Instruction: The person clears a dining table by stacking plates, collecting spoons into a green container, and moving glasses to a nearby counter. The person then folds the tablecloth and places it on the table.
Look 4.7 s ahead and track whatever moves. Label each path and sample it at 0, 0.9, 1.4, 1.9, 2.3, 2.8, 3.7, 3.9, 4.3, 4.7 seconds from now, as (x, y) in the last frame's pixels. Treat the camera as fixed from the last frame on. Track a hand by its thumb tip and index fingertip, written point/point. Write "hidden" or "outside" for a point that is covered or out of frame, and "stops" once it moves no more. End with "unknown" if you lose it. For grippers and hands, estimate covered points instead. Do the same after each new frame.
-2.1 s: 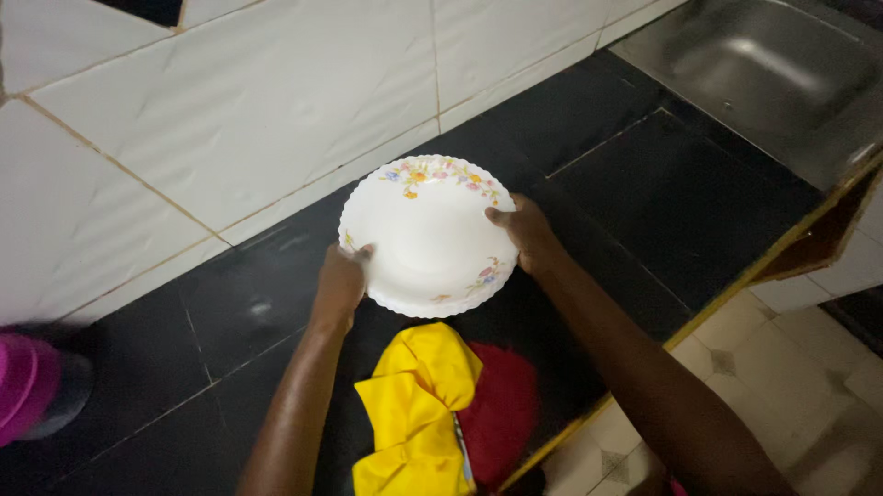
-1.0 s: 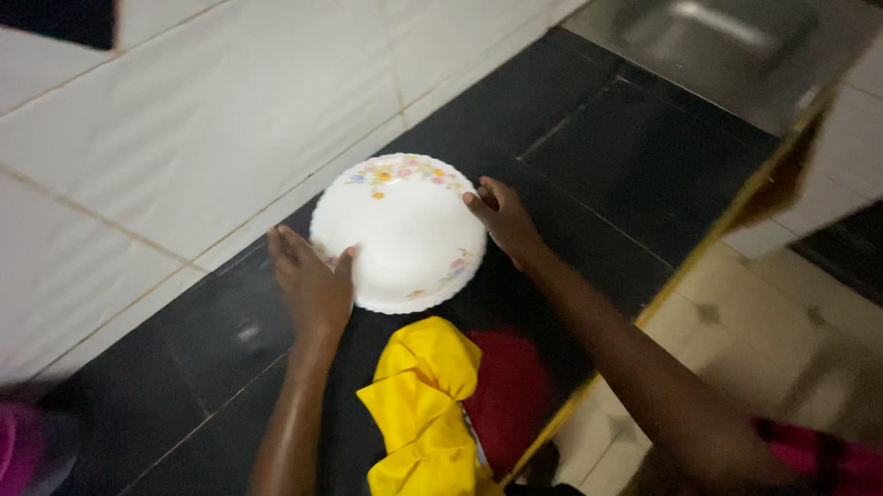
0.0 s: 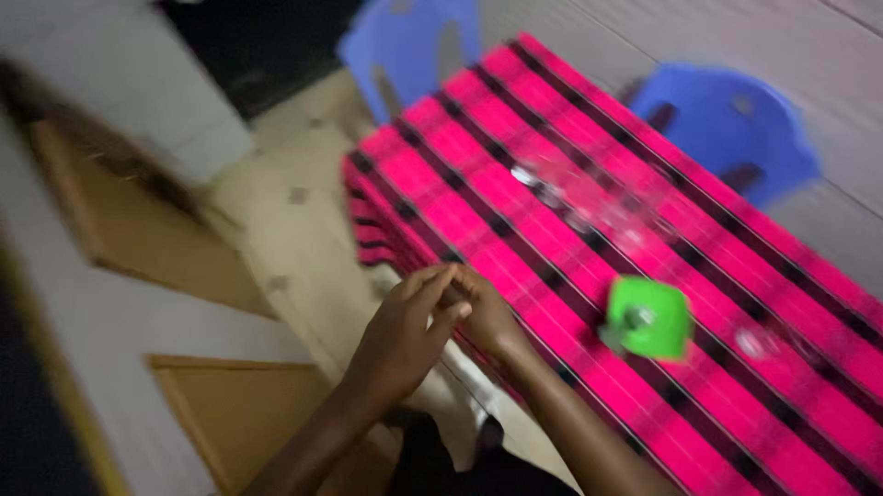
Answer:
green square container with spoons: (648, 318) (635, 289) (587, 279) (149, 464) outside outside outside outside stops
left hand: (465, 307)/(449, 265) (588, 282)/(594, 290) (538, 274)/(538, 271) outside/(108, 444) outside outside outside outside outside (544, 379)/(542, 366)
right hand: (441, 288)/(426, 282) (654, 304)/(663, 291) (618, 290)/(614, 262) (255, 355)/(218, 333) outside outside outside outside (154, 459)/(152, 432) (556, 332)/(540, 321)

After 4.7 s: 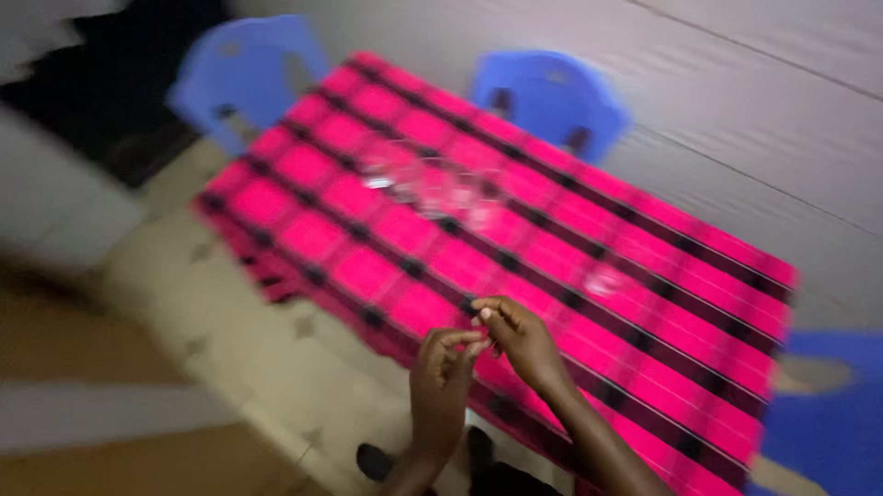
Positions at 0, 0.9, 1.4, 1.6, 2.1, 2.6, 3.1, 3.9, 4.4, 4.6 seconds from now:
short footed clear glass: (607, 280) (655, 276) (669, 277) (648, 266) (495, 263) outside outside outside hidden hidden
left hand: (477, 348)/(475, 339) (579, 301)/(570, 285) (562, 292)/(553, 280) (575, 291)/(561, 267) (525, 297)/(460, 240) (238, 489)/outside unknown
right hand: (486, 312)/(474, 307) (620, 305)/(663, 282) (636, 292)/(668, 280) (615, 285)/(642, 268) (484, 297)/(496, 241) outside/(142, 445) outside unknown

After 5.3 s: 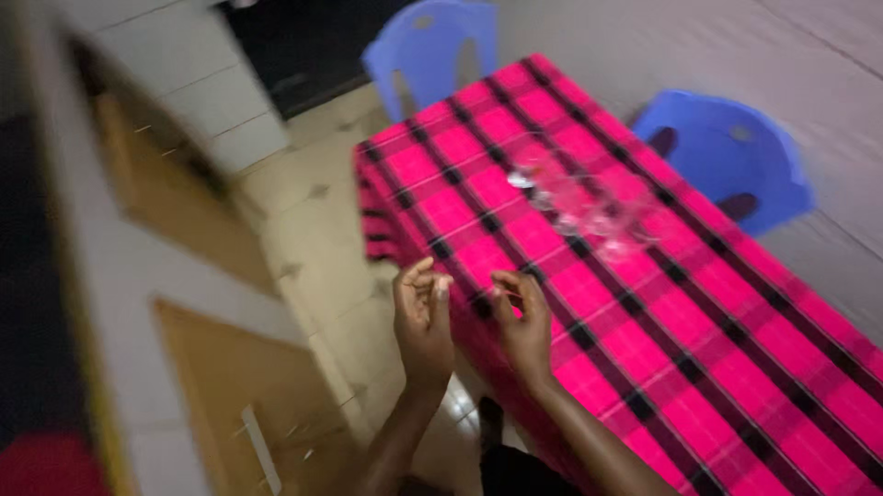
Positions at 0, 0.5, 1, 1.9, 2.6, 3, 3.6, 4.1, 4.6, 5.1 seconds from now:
tall clear glass: (629, 234) (629, 234) (667, 242) (287, 421) outside outside outside stops
tall clear glass: (630, 196) (630, 196) (630, 196) (630, 196) (630, 196) (630, 196) (630, 196) (630, 196) (630, 196) (680, 235)
left hand: (441, 283)/(429, 261) (600, 290)/(589, 276) (594, 290)/(581, 275) (337, 439)/(171, 416) outside outside outside (382, 414)/(322, 368) (646, 281)/(634, 247) (700, 286)/(694, 252)
right hand: (497, 290)/(497, 277) (620, 268)/(675, 253) (628, 252)/(670, 246) (287, 464)/(277, 387) outside outside outside (396, 358)/(396, 327) (701, 273)/(728, 263) (682, 260)/(737, 210)

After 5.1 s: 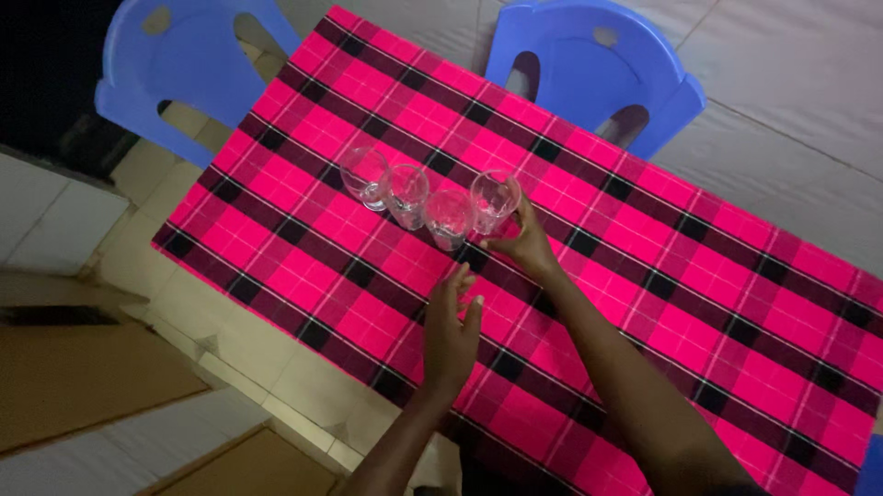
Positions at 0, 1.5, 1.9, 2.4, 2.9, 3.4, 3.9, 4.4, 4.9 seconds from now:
tall clear glass: (493, 203) outside hidden outside outside outside outside outside hidden
left hand: (478, 298)/(464, 263) outside unknown
right hand: (483, 246)/(512, 179) outside unknown

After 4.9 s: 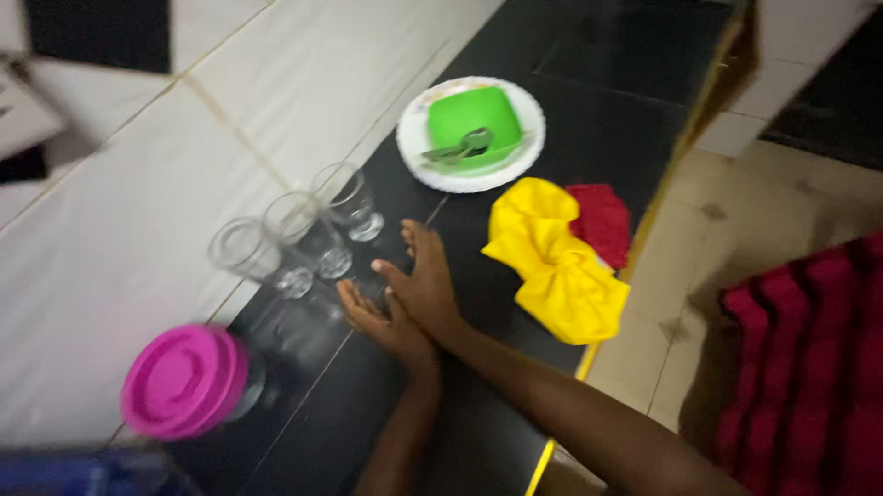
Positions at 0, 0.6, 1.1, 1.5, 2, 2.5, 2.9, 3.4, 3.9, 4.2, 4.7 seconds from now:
tall clear glass: hidden hidden outside outside outside outside outside (433, 253) (362, 235) (353, 238) (336, 226)
left hand: (388, 293)/(342, 286) (571, 252)/(542, 232) outside outside outside outside outside (477, 293)/(370, 237) (363, 289)/(327, 269) (351, 278)/(323, 256) (340, 265)/(308, 247)
right hand: (377, 265)/(405, 223) (576, 241)/(578, 226) outside outside outside outside outside (417, 282)/(450, 210) (349, 257)/(381, 208) (341, 260)/(370, 212) (330, 255)/(369, 187)

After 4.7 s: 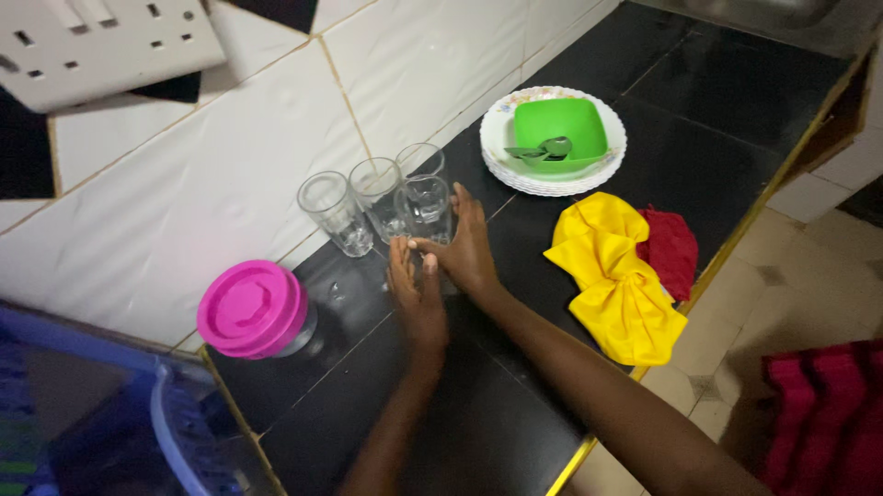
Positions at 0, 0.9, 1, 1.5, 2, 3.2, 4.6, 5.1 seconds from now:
tall clear glass: outside outside outside outside outside (605, 321) (368, 244) (348, 253)
left hand: (429, 257)/(397, 235) outside outside outside outside (545, 345)/(539, 263) (397, 251)/(337, 222) (372, 271)/(272, 263)
right hand: (412, 245)/(460, 184) outside outside outside outside (545, 355)/(613, 272) (443, 302)/(455, 247) (458, 303)/(471, 257)

